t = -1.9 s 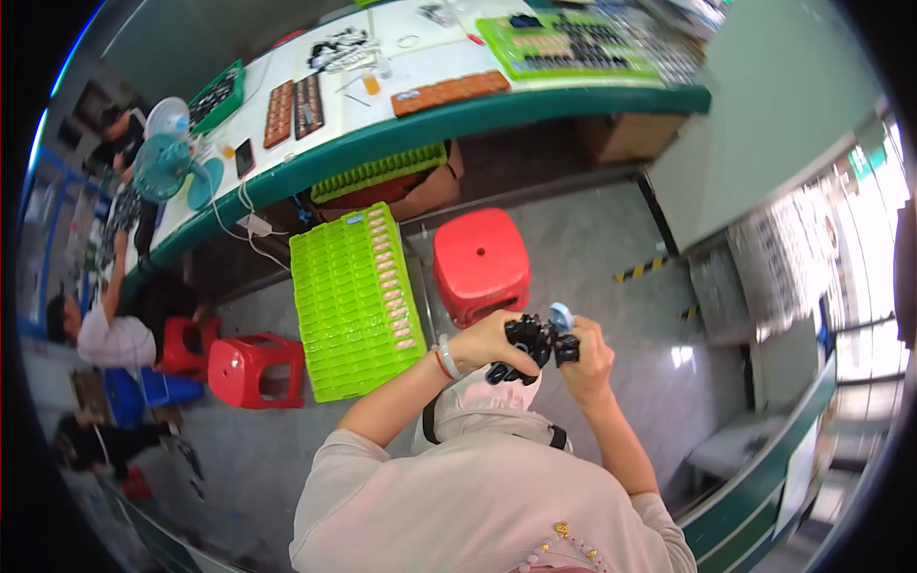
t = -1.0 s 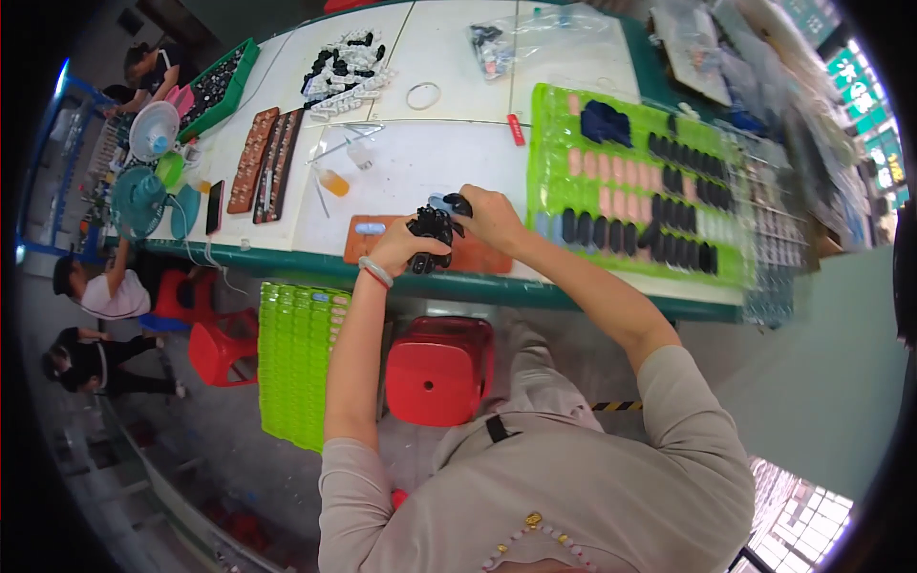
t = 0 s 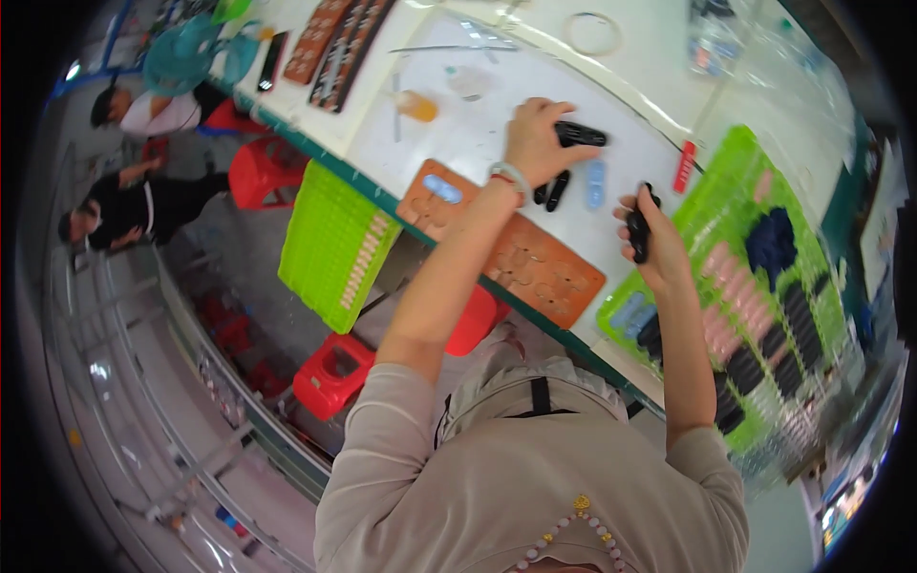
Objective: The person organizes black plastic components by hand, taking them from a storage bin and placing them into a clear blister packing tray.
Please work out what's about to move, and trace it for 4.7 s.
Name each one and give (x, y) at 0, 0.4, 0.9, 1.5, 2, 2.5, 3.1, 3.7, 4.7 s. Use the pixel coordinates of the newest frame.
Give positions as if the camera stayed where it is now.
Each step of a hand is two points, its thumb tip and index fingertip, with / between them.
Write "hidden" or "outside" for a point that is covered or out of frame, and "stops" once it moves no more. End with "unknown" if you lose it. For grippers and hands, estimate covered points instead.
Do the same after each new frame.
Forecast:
small bunch of black plastic shells: (639, 225) (620, 238) (582, 284) (574, 318) (605, 254) (609, 219) (600, 224) (573, 264) (573, 264)
light blue plastic shell: (443, 189) (443, 189) (445, 188) (405, 197) (404, 355) (418, 292) (393, 352) (302, 371) (342, 467)
left hand: (593, 154)/(571, 113) (561, 116)/(520, 89) (432, 197)/(443, 175) (416, 211)/(417, 199) (408, 391)/(393, 334) (408, 303)/(418, 281) (380, 348)/(388, 345) (293, 376)/(296, 368) (319, 473)/(322, 454)
right hand: (647, 190)/(626, 204) (636, 202)/(613, 219) (573, 263)/(563, 275) (563, 298)/(560, 304) (597, 229)/(600, 233) (616, 223)/(630, 205) (612, 227)/(615, 197) (549, 327)/(572, 317) (411, 399)/(397, 384)

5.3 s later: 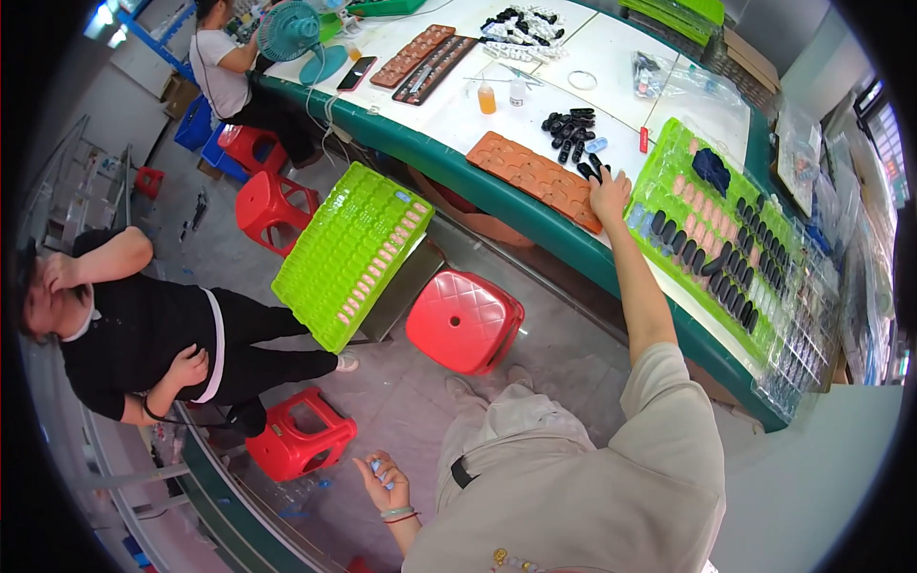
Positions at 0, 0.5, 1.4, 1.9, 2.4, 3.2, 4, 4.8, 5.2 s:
light blue plastic shell: (383, 473) (371, 443) (311, 480) (291, 492) (325, 443) (294, 461) (179, 417) (173, 425) (166, 389)
red plastic stool: (301, 434) (301, 434) (301, 434) (301, 434) (301, 434) (259, 408) (234, 398) stops
left hand: (351, 462)/(367, 463) (339, 434)/(353, 406) (263, 527)/(258, 499) (257, 512)/(259, 485) (295, 484)/(316, 483) (253, 433)/(265, 432) (162, 431)/(162, 427) (137, 431)/(130, 422) (134, 384)/(131, 376)
right hand: (589, 182)/(600, 174) (414, 412)/(406, 372) (302, 546)/(268, 529) (262, 512)/(255, 509) (283, 461)/(287, 456) (244, 471)/(250, 462) (145, 427)/(144, 419) (140, 426)/(130, 421) (145, 374)/(144, 370)

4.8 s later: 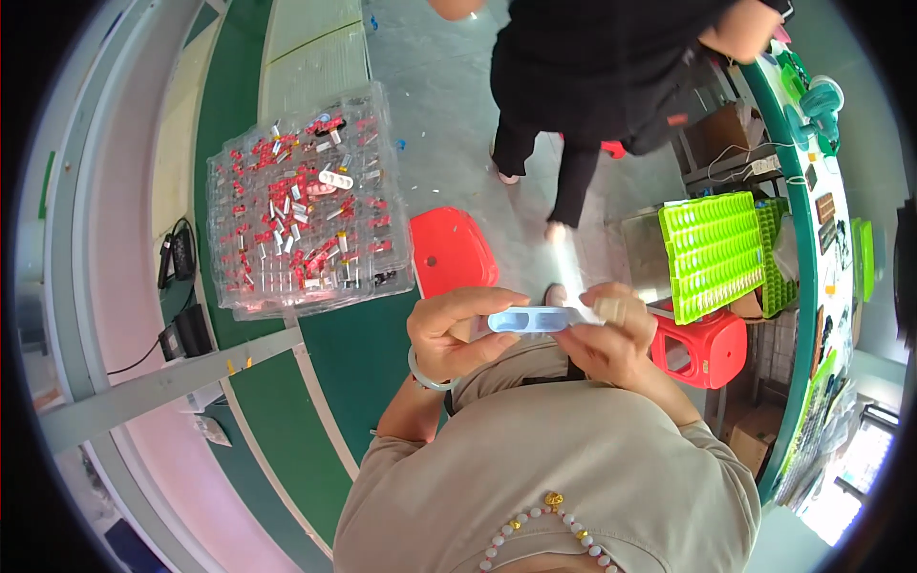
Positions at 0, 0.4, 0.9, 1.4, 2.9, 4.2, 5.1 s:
light blue plastic shell: (529, 319) (547, 231) (547, 224) hidden hidden outside outside
left hand: (515, 340)/(509, 300) (569, 187)/(574, 160) (615, 167)/(608, 171) (529, 3)/outside outside outside/(358, 4) outside
right hand: (549, 331)/(578, 323) (633, 211)/(639, 201) (722, 162)/(711, 160) (638, 7)/(630, 5) outside outside outside

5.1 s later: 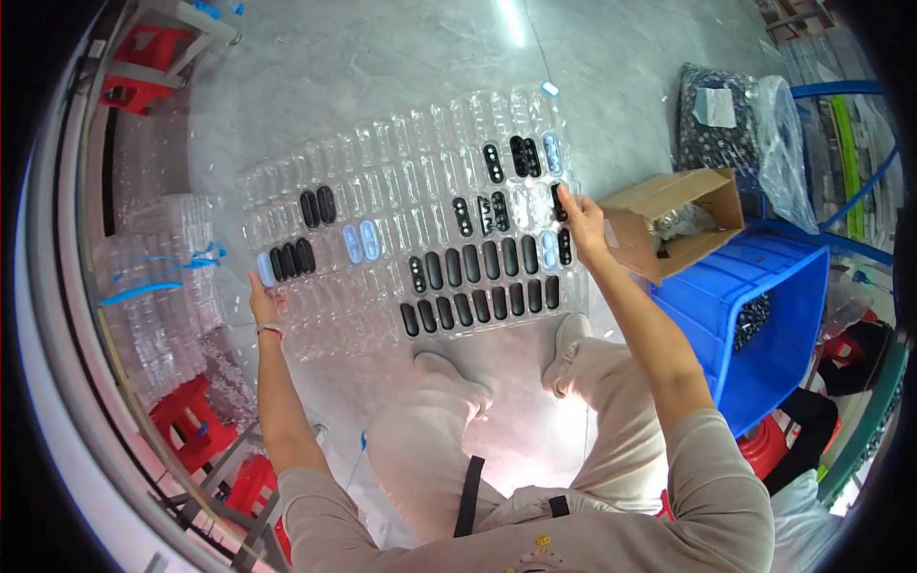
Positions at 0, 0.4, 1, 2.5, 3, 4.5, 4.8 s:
light blue plastic shell: (549, 249) (781, 303) hidden hidden hidden hidden hidden
clear blister tray with black and blue parts: (415, 226) (631, 165) hidden hidden hidden hidden hidden
black plastic insert with metal dots: (559, 202) (819, 227) hidden hidden hidden hidden hidden
left hand: (249, 272)/(272, 286) (170, 222)/(217, 255) unknown
right hand: (563, 191)/(561, 206) (839, 213)/(814, 225) unknown

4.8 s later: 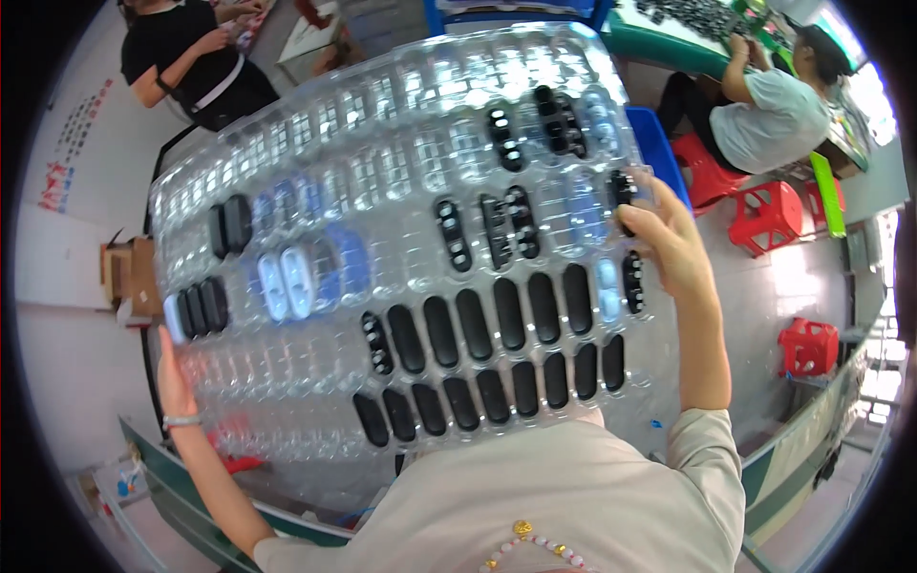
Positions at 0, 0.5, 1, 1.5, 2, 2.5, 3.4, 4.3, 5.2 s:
light blue plastic shell: (609, 289) (607, 294) (606, 284) (610, 271) (606, 273) (614, 270) stops
clear blister tray with black and blue parts: (401, 246) (406, 251) (409, 245) (418, 238) (411, 250) (422, 237) (441, 229) (438, 231) (370, 263)
left hand: (161, 330)/(187, 342) (165, 327)/(190, 332) (165, 331)/(189, 341) (166, 332)/(189, 341) (165, 334)/(190, 340) (168, 334)/(190, 335) (162, 337)/(180, 328) (167, 334)/(196, 334) (180, 334)/(209, 345)
right hand: (629, 214)/(630, 179) (622, 237)/(650, 159) (628, 219)/(627, 172) (643, 197)/(629, 156) (615, 210)/(619, 174) (638, 206)/(630, 160) (661, 232)/(640, 159) (638, 202)/(639, 153) (642, 186)/(637, 142)

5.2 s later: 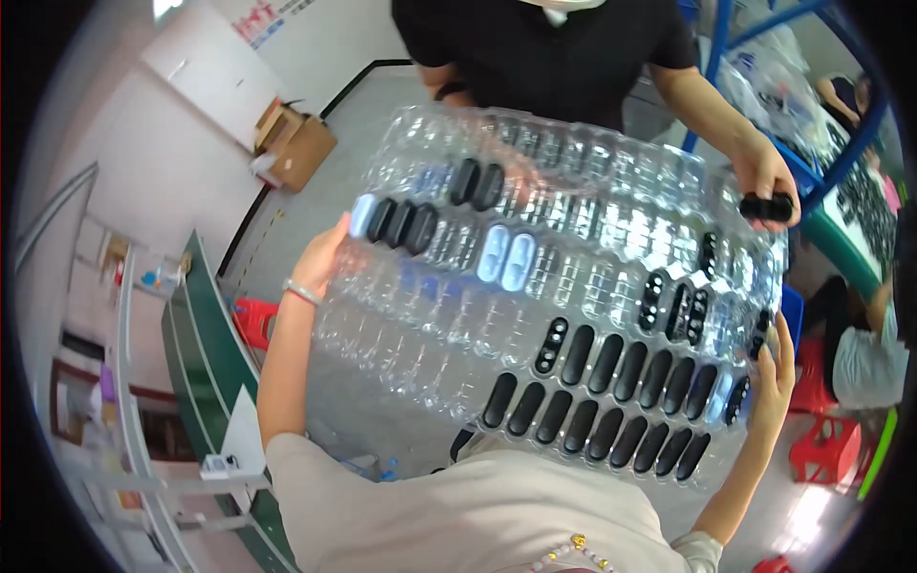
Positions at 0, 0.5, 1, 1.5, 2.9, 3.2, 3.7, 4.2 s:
light blue plastic shell: (719, 397) (714, 396) (719, 399) (722, 404) (725, 410) (724, 413) (732, 421) (723, 435)
clear blister tray with black and blue parts: (562, 279) (549, 283) (566, 285) (570, 296) (621, 308) (622, 309) (601, 312) (626, 256)
black plastic insert with metal dots: (761, 334) (754, 335) (759, 336) (761, 341) (768, 345) (766, 348) (776, 359) (780, 385)
left hand: (344, 216)/(359, 243) (343, 219)/(361, 244) (343, 218)/(362, 240) (342, 219)/(358, 246) (333, 228)/(350, 252) (333, 227)/(351, 253) (344, 227)/(363, 249) (471, 140)/(479, 167)
right hand: (763, 346)/(777, 310) (767, 345)/(780, 311) (768, 349)/(781, 316) (769, 350)/(781, 318) (773, 370)/(781, 327) (774, 377)/(782, 331) (779, 384)/(790, 340) (773, 444)/(800, 412)

